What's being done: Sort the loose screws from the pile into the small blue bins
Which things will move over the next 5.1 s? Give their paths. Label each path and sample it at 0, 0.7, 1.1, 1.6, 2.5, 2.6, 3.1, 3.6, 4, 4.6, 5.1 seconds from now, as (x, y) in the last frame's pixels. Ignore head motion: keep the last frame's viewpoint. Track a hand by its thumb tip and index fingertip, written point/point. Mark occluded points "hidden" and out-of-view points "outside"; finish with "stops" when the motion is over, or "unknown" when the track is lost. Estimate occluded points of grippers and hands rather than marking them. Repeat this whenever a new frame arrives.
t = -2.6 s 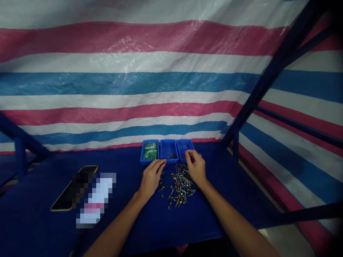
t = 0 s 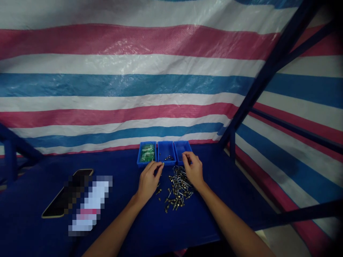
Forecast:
small metal screw: (163, 163) (163, 164) (166, 166) (170, 167) (180, 157) (180, 157) (182, 155) stops
right hand: (185, 156)/(182, 156) (182, 157)/(180, 158) (170, 169)/(169, 166) (171, 168)/(169, 167) (181, 158)/(180, 156) (181, 157)/(181, 156) (183, 156)/(183, 154) stops

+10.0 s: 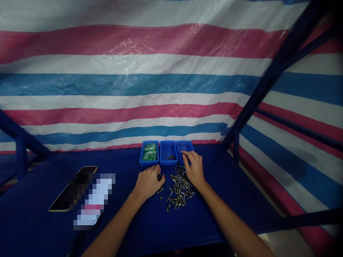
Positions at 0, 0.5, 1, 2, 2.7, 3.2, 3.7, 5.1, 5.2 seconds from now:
small metal screw: (159, 176) (166, 168) (164, 168) (163, 165) (163, 166) (163, 165) (163, 165) (162, 158) hidden
left hand: (161, 175)/(159, 174) (166, 169)/(166, 167) (163, 167)/(165, 166) (163, 166)/(164, 164) (163, 166)/(163, 167) (163, 166)/(164, 165) (163, 165)/(164, 162) (160, 164)/(164, 158) (161, 163)/(163, 160)
right hand: (185, 156)/(181, 153) (177, 163)/(174, 161) (178, 161)/(175, 160) (182, 158)/(178, 157) stops

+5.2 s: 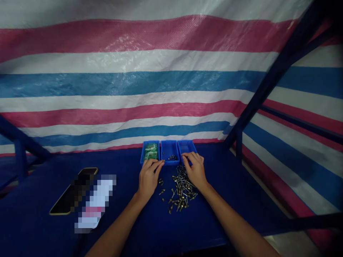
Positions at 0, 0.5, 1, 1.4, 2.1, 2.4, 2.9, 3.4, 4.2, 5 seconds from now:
small metal screw: hidden hidden hidden hidden (166, 175) (169, 174) (169, 169) (166, 171) (166, 169) (164, 166)
left hand: (162, 164)/(164, 161) (162, 162)/(163, 159) (166, 173)/(159, 177) (166, 176)/(162, 177) (167, 176)/(170, 174) (169, 175)/(171, 173) (167, 171)/(172, 167) (167, 172)/(171, 169) (167, 169)/(167, 167) (165, 167)/(167, 164)
right hand: (185, 157)/(181, 157) (183, 158)/(180, 158) (180, 163)/(175, 162) (176, 167)/(175, 172) (178, 164)/(178, 169) stops

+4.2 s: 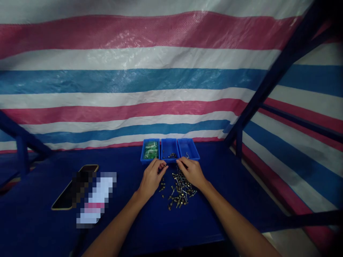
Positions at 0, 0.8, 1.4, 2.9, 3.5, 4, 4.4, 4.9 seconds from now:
small metal screw: (166, 166) (164, 164) (166, 165) (163, 159) hidden hidden hidden hidden
left hand: (167, 167)/(166, 165) (165, 164)/(167, 161) (167, 165)/(164, 165) (164, 161)/(164, 157) (163, 161)/(165, 155) (163, 162)/(166, 154) (170, 171)/(167, 169) (170, 171)/(167, 172)

